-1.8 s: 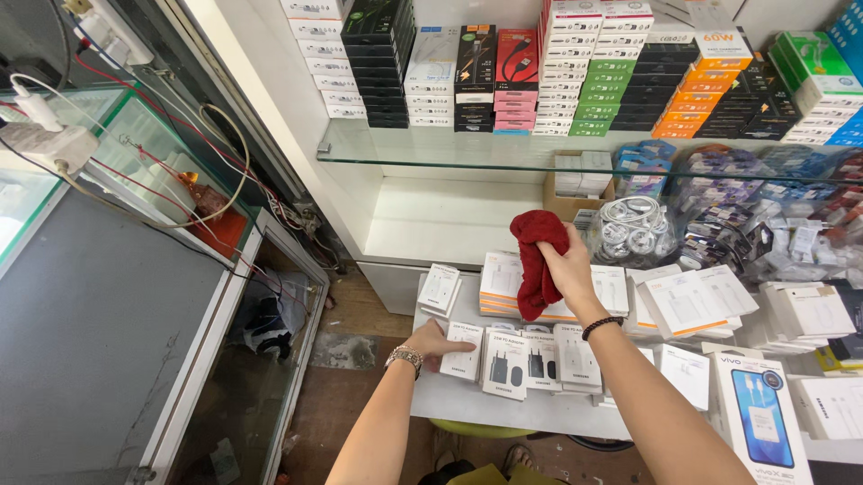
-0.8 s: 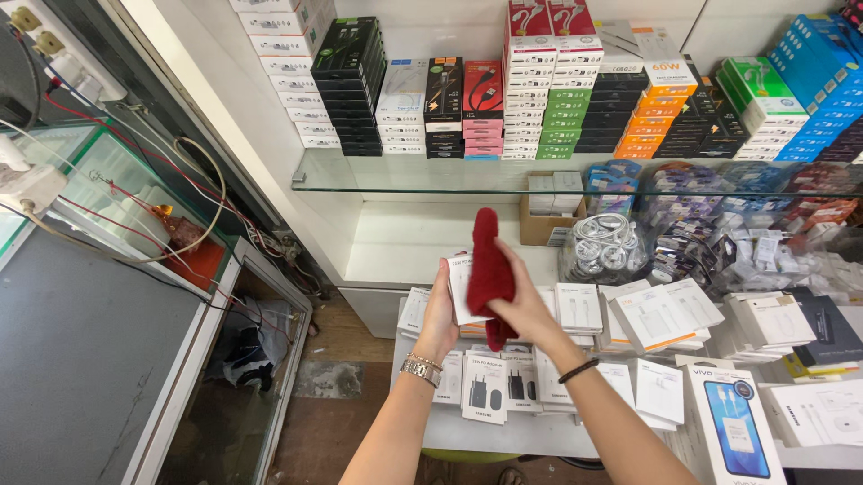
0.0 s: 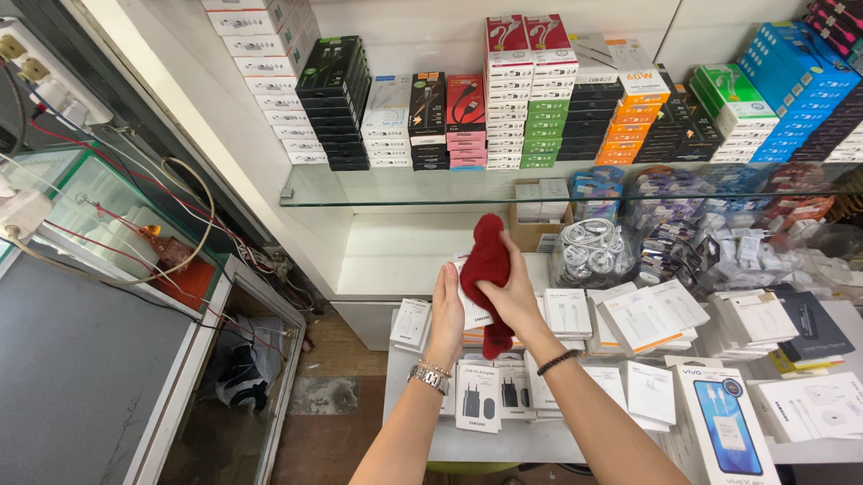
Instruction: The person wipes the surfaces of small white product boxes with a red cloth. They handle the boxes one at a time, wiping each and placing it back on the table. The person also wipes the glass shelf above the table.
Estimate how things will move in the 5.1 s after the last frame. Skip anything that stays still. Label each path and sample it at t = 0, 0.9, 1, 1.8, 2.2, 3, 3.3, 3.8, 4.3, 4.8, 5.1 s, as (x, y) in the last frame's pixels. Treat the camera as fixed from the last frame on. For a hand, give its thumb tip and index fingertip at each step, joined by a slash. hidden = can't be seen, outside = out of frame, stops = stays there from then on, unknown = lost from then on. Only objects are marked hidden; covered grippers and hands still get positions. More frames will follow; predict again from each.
red cloth: (485, 273) (495, 272) (520, 284) (492, 287) (508, 271) (487, 278) (527, 297) (525, 308) (520, 308) (478, 292) (472, 279)
small white box with white charger picture: (472, 296) (464, 277) (464, 280) (473, 297) (487, 278) (463, 276) (411, 302) (397, 317) stops
small white box with white charger picture: (448, 392) (448, 392) (448, 392) (448, 392) (448, 392) (448, 392) (448, 392) (448, 392) (447, 390) (437, 320) (458, 316)
left hand: (445, 265)/(450, 261) (422, 259)/(458, 252) (432, 256)/(451, 247) (477, 310)/(476, 276) (473, 256)/(457, 247) (456, 265)/(463, 271) (422, 280)/(405, 279) (462, 320)/(451, 329) (459, 381)/(437, 386) (438, 301)/(425, 297) (450, 281)/(465, 281)
right hand: (479, 289)/(500, 239) (499, 283)/(510, 254) (527, 263)/(529, 246) (493, 274)/(487, 255) (504, 269)/(490, 264) (486, 290)/(499, 262) (526, 281)/(533, 267) (525, 296)/(536, 281) (520, 293)/(528, 280) (479, 290)/(478, 269) (471, 301)/(481, 266)

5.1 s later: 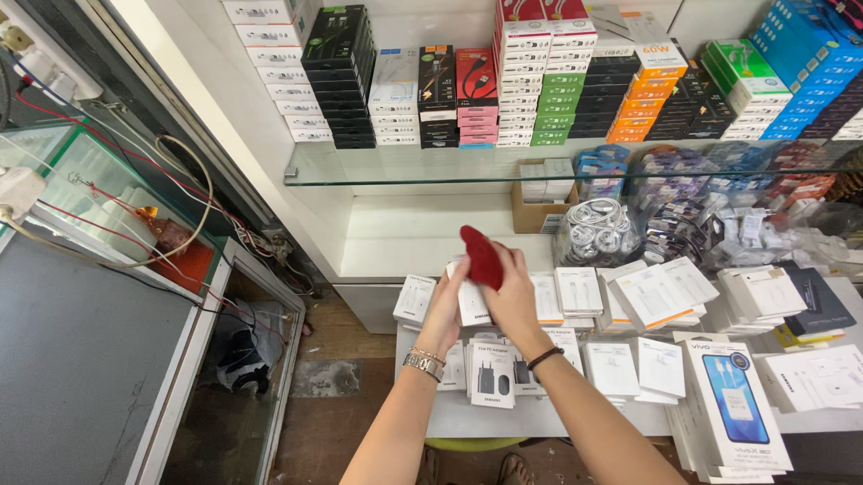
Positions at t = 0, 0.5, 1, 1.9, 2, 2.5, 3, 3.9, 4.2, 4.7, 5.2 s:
red cloth: (481, 259) (497, 247) (484, 262) (470, 252) (453, 249) (513, 267) (504, 272) (473, 270) (498, 241) (513, 250) (483, 261)
small white box with white charger picture: (469, 295) (477, 270) (465, 283) (436, 255) (428, 256) (416, 293) (412, 291) (404, 290) stops
small white box with white charger picture: (453, 366) (453, 366) (453, 366) (453, 366) (453, 366) (453, 366) (453, 366) (443, 289) (472, 285) (473, 262) (459, 278)
left hand: (460, 261)/(473, 261) (492, 276)/(475, 254) (472, 291)/(467, 261) (419, 244)/(424, 239) (425, 244)/(441, 237) (421, 268)/(400, 270) (437, 308)/(429, 308) (430, 275)/(438, 273) (468, 268)/(464, 256) (482, 277)/(474, 242) (467, 290)/(466, 260)
right hand: (481, 281)/(491, 245) (496, 258)/(501, 233) (488, 272)/(473, 240) (473, 266)/(480, 237) (453, 273)/(462, 239) (512, 259)/(518, 244) (504, 265)/(507, 249) (471, 286)/(475, 245) (494, 244)/(502, 225) (515, 234)/(510, 223) (485, 267)/(476, 240)

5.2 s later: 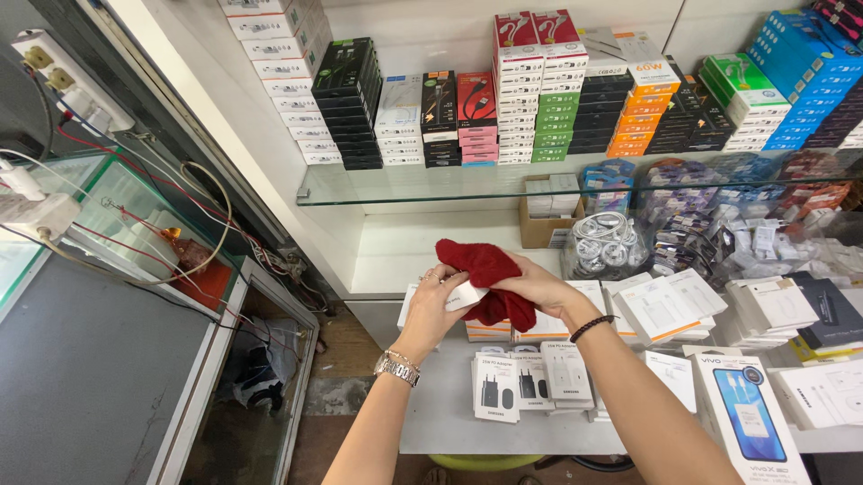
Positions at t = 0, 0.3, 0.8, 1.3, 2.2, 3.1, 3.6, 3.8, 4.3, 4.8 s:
red cloth: (488, 276) (507, 271) (485, 299) (447, 275) (537, 283) (537, 284) (484, 308) (524, 299) (532, 297) (528, 291)
small white box with white charger picture: (462, 292) (468, 285) (455, 275) (428, 282) (426, 304) (447, 298) stops
small white box with black charger picture: (496, 388) (496, 388) (496, 388) (496, 388) (496, 388) (493, 385) (473, 329) (506, 344) (507, 319) (515, 327)
left hand: (472, 305)/(471, 275) (480, 285)/(465, 265) (456, 259)/(442, 248) (427, 261)/(439, 266) (407, 280)/(431, 311) (494, 373)/(468, 370) (458, 296)/(488, 299) (499, 300)/(510, 299) (513, 331)/(504, 298) (495, 299)/(497, 288)
right hand: (490, 282)/(481, 256) (507, 251)/(498, 249) (487, 272)/(468, 278) (443, 284)/(454, 254) (538, 270)/(543, 259) (538, 265)/(538, 260) (482, 339)/(499, 292) (517, 310)/(538, 280) (529, 290)/(531, 271) (529, 272)/(518, 276)

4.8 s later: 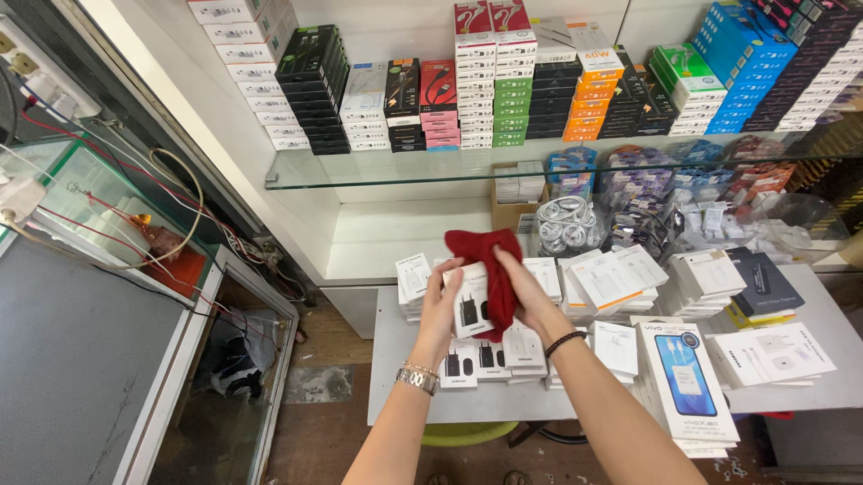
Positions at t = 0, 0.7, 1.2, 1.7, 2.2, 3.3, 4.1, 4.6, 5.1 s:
red cloth: (492, 269) (453, 280) (484, 280) (493, 291) (461, 297) (486, 304) (455, 295) (501, 302) (504, 302)
small white box with black charger picture: (472, 299) (440, 298) (408, 357) (412, 346) (412, 346) hidden hidden hidden hidden
small white box with black charger picture: (458, 364) (458, 364) (458, 364) (452, 355) (455, 334) (461, 312) (421, 299) (418, 345) (409, 341)
left hand: (458, 277)/(461, 267) (419, 279)/(439, 273) (421, 338)/(397, 326) (462, 340)/(435, 337) (441, 290)/(453, 289) (471, 323)/(462, 295) (405, 280)/(421, 272) (428, 330)/(407, 318) (462, 339)/(435, 328)
right hand: (492, 251)/(483, 257) (448, 291)/(457, 258) (478, 276)/(484, 256) (489, 283)/(492, 264) (458, 314)/(468, 277) (485, 301)/(474, 283) (441, 301)/(459, 267) (488, 284)/(494, 277) (489, 287)/(495, 282)

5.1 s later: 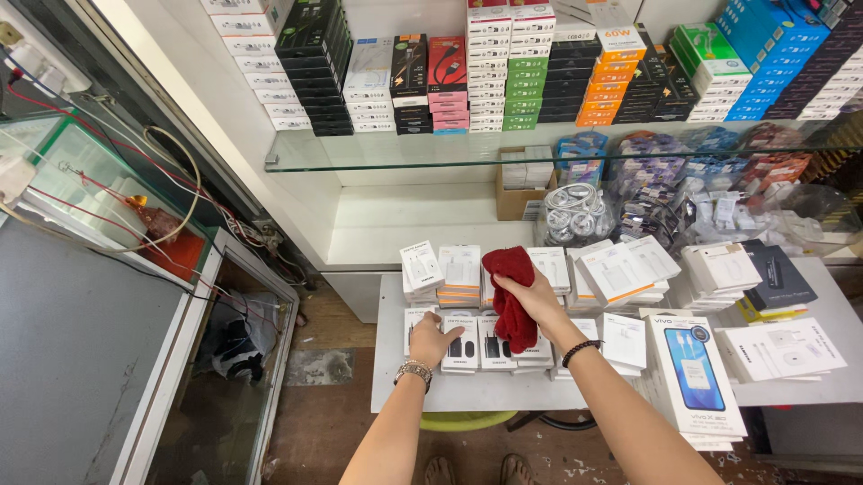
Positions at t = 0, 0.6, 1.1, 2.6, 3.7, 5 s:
red cloth: (511, 292) (511, 295) (471, 277) (487, 275) (509, 290) (497, 278)
small white box with black charger picture: (461, 342) (457, 325) (467, 318) (461, 300) (420, 330) (407, 330)
small white box with black charger picture: hidden (461, 351) (461, 351) (461, 351) (461, 351) (457, 291)
left hand: (467, 328)/(439, 316) (467, 332)/(439, 306) (453, 279)/(455, 270) (463, 281)/(454, 268) (423, 313)/(401, 309) (440, 267)/(448, 258)
right hand: (497, 277)/(503, 271) (499, 279)/(503, 273) (470, 302)/(478, 263) (482, 259)/(476, 258) (504, 278)/(509, 262) (479, 280)/(487, 257)

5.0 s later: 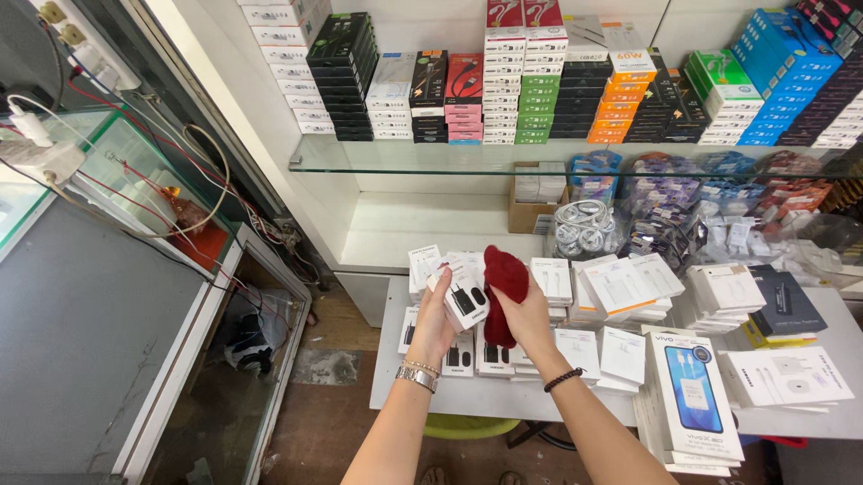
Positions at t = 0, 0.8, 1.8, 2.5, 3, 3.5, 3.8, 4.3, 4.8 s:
red cloth: (503, 287) (503, 285) (471, 325) (524, 301) (553, 313) (481, 301) (514, 291) (510, 283) (497, 294)
small white box with black charger picture: (462, 296) (476, 293) (420, 287) (409, 328) stops
small white box with black charger picture: (494, 350) (494, 350) (494, 350) (494, 350) (490, 348) (470, 320) (468, 306) (470, 305) (459, 304)
left hand: (448, 272)/(457, 265) (486, 312)/(484, 270) (407, 270)/(410, 264) (459, 313)/(448, 294) (501, 337)/(487, 341) (451, 285)/(472, 282) (486, 314)/(469, 294) (482, 321)/(475, 292) (466, 291)/(461, 275)
right hand: (485, 287)/(495, 266) (498, 282)/(500, 264) (458, 312)/(460, 299) (515, 274)/(516, 280) (547, 286)/(541, 296) (470, 311)/(487, 278) (510, 272)/(505, 269) (512, 264)/(499, 265) (496, 272)/(485, 273)

